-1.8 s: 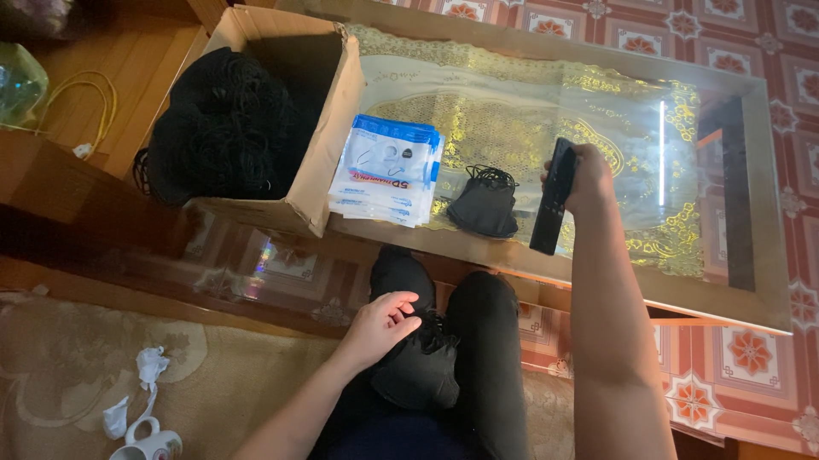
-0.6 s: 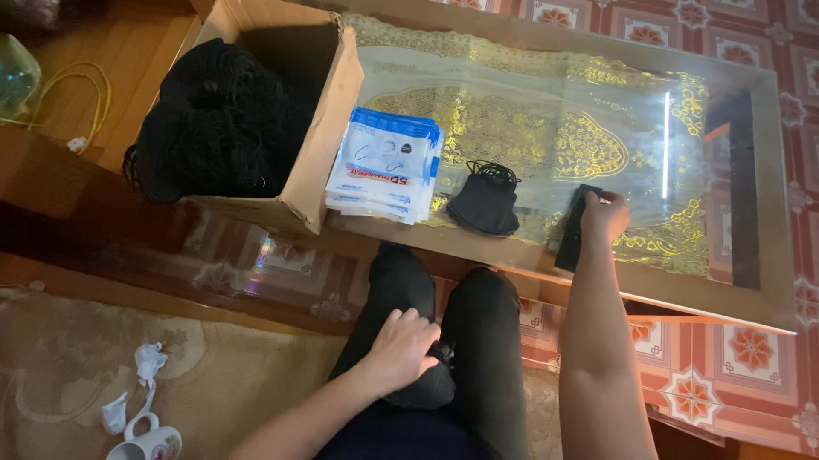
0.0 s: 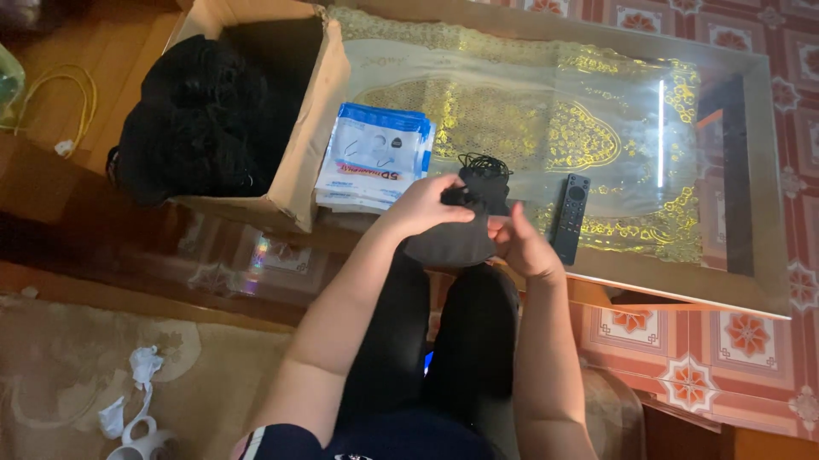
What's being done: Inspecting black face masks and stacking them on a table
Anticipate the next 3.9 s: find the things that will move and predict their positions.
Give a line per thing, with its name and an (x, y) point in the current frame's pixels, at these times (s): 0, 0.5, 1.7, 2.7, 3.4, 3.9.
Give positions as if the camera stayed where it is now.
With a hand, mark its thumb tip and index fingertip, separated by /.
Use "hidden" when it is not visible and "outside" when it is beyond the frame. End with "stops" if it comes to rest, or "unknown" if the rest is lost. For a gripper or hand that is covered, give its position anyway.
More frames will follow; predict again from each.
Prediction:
bunch of black face masks: (454, 233) (500, 206) (558, 206) (510, 202) (579, 207) (532, 205)
left hand: (476, 222)/(464, 199) (474, 169)/(458, 155) (457, 196)/(454, 185) (475, 195)/(471, 180) (456, 180)/(451, 174) (467, 187)/(461, 182)
right hand: (515, 201)/(474, 226) (518, 204)/(506, 198) (583, 216)/(565, 208) (528, 202)/(526, 198) (598, 219)/(592, 215) (556, 213)/(559, 210)

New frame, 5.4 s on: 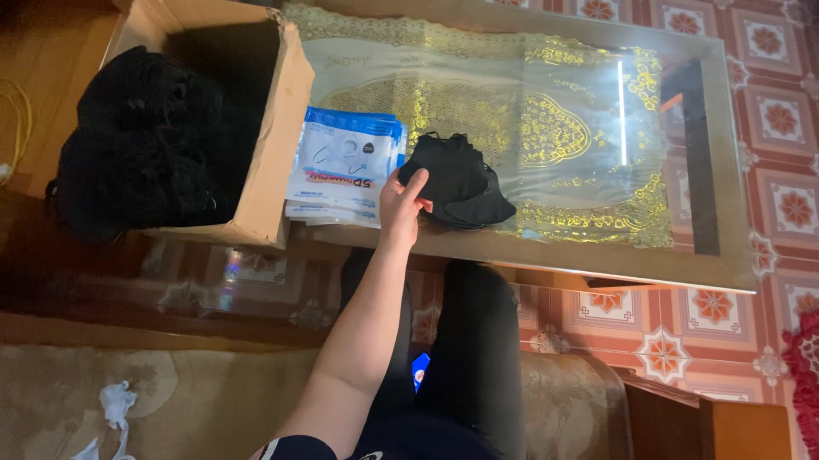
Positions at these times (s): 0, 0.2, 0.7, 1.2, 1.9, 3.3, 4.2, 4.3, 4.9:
bunch of black face masks: (444, 169) (451, 167) (441, 168) (455, 167) (522, 188) (502, 194) (506, 181) (498, 178) (500, 192)
left hand: (426, 170)/(420, 168) (428, 170)/(420, 166) (423, 163)/(407, 163) (431, 172)/(426, 167) (464, 221)/(446, 171) (447, 188)/(442, 183) (459, 218)/(433, 172) (461, 230)/(432, 176) (447, 190)/(438, 160)

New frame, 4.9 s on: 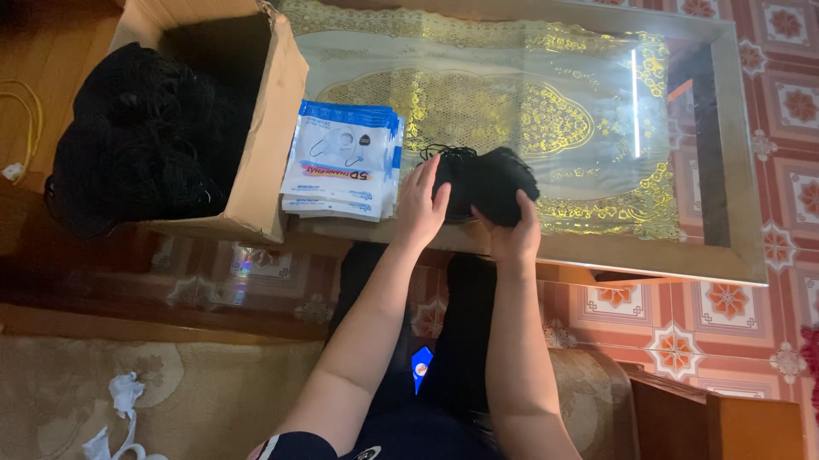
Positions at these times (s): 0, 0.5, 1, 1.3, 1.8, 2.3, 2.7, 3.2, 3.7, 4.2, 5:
bunch of black face masks: (502, 185) (478, 190) (543, 190) (538, 188) (490, 187) (481, 194) (535, 190) (496, 186) (471, 195) (478, 193) (512, 204)
left hand: (447, 184)/(438, 154) (452, 185)/(447, 173) (419, 169)/(420, 165) (425, 183)/(422, 170) (444, 174)/(437, 164) (444, 184)/(442, 179) (424, 183)/(420, 173) (423, 186)/(418, 177) (442, 181)/(436, 165) (440, 183)/(438, 179) (425, 179)/(423, 177)
right hand: (521, 186)/(513, 183) (499, 187)/(493, 191) (563, 202)/(557, 198) (559, 200)/(551, 196) (515, 188)/(512, 186) (514, 187)/(507, 189) (559, 200)/(543, 197) (523, 189)/(511, 189) (493, 190)/(484, 188) (507, 187)/(499, 187) (527, 210)/(521, 205)

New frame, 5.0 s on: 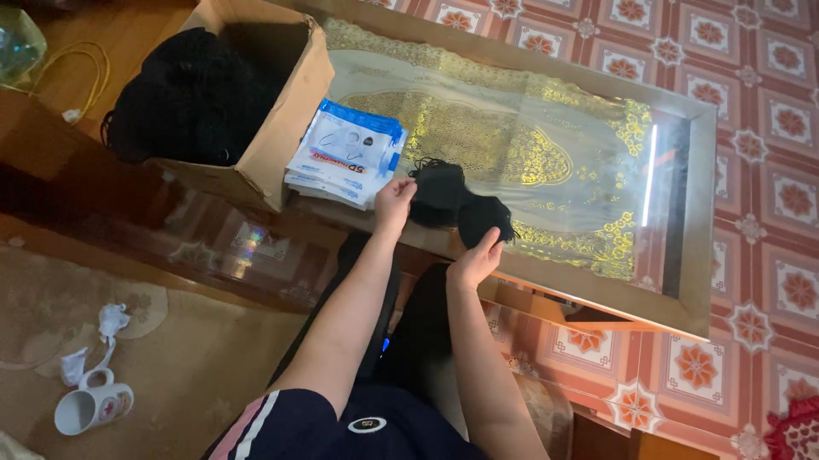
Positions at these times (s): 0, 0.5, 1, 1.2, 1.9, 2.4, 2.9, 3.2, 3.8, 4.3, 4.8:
bunch of black face masks: (485, 220) (486, 221) (449, 212) (436, 212) (445, 215) (445, 214) (444, 213) (450, 213) (489, 206) (455, 201) (481, 210)
left hand: (414, 184)/(413, 183) (409, 192)/(410, 186) (413, 187)/(415, 182) (417, 192)/(413, 183) (425, 209)/(421, 197) (424, 209)/(420, 198) (423, 212)/(419, 192) (418, 194)/(416, 189) (408, 198)/(407, 188) (423, 185)/(418, 175) (412, 179)/(413, 178)
right hand: (496, 227)/(494, 223) (499, 230)/(500, 227) (475, 216)/(470, 213) (461, 213)/(455, 212) (465, 215)/(463, 211) (464, 214)/(463, 210) (463, 213)/(462, 211) (472, 221)/(473, 216) (510, 216)/(510, 212) (475, 206)/(474, 201) (497, 215)/(491, 218)

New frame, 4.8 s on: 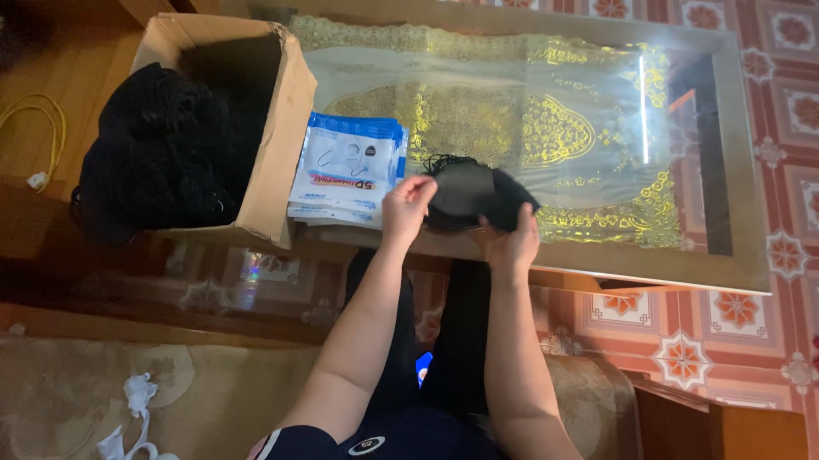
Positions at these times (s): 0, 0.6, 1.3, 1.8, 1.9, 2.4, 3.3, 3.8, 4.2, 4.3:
bunch of black face masks: (509, 201) (515, 199) (473, 208) (515, 209) (530, 211) (454, 198) hidden hidden hidden hidden
stack of black face masks: (453, 202) (453, 202) (453, 202) (453, 202) (453, 202) (458, 196) (408, 247) (402, 306) (423, 346) (423, 350)
left hand: (434, 186)/(434, 184) (428, 199)/(422, 188) (445, 198)/(440, 188) (433, 188)/(433, 181) (428, 184)/(427, 178) (418, 190)/(421, 183) (445, 220)/(420, 208) (446, 229)/(426, 196) (446, 237)/(421, 199) (446, 236)/(423, 206)
right hand: (530, 204)/(521, 207) (538, 208)/(535, 204) (492, 204)/(490, 199) (536, 208)/(532, 207) (553, 217)/(554, 214) (473, 200)/(483, 188) (459, 209)/(477, 192) (459, 224)/(481, 194) (455, 238)/(470, 223) (455, 241)/(470, 226)

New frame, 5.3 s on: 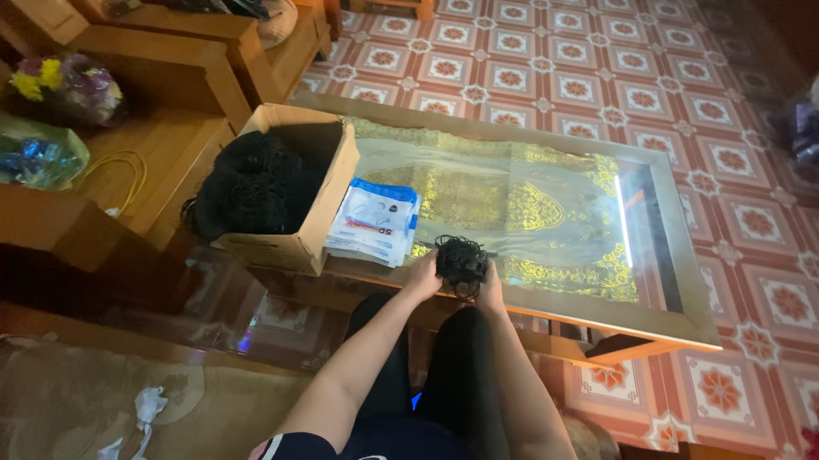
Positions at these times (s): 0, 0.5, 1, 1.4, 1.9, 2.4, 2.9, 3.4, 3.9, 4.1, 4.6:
stack of black face masks: (461, 263) (448, 256) (416, 273) (380, 289) (352, 281) (355, 270) (371, 273) (393, 273) (391, 270) (394, 275) (394, 278)
blue and white plastic mask bag: (375, 221) (375, 221) (375, 221) (375, 221) (375, 221) (373, 218) (430, 208) (442, 283) (442, 282) (444, 281) (453, 287)
left hand: (441, 272)/(441, 259) (443, 256)/(435, 260) (449, 301)/(451, 274) (437, 324)/(441, 292) (400, 325)/(396, 299) (398, 321)/(395, 295) (392, 322)/(387, 296) (418, 324)/(414, 294) (416, 325)/(413, 292) (418, 325)/(414, 293) (408, 319)/(416, 291)
right hand: (457, 276)/(477, 256) (455, 267)/(460, 266) (443, 295)/(445, 294) (432, 305)/(437, 305) (383, 249)/(383, 235) (372, 252)/(372, 239) (442, 222)/(448, 230) (452, 308)/(445, 302) (440, 310)/(442, 286) (439, 308)/(438, 307) (442, 313)/(443, 295)

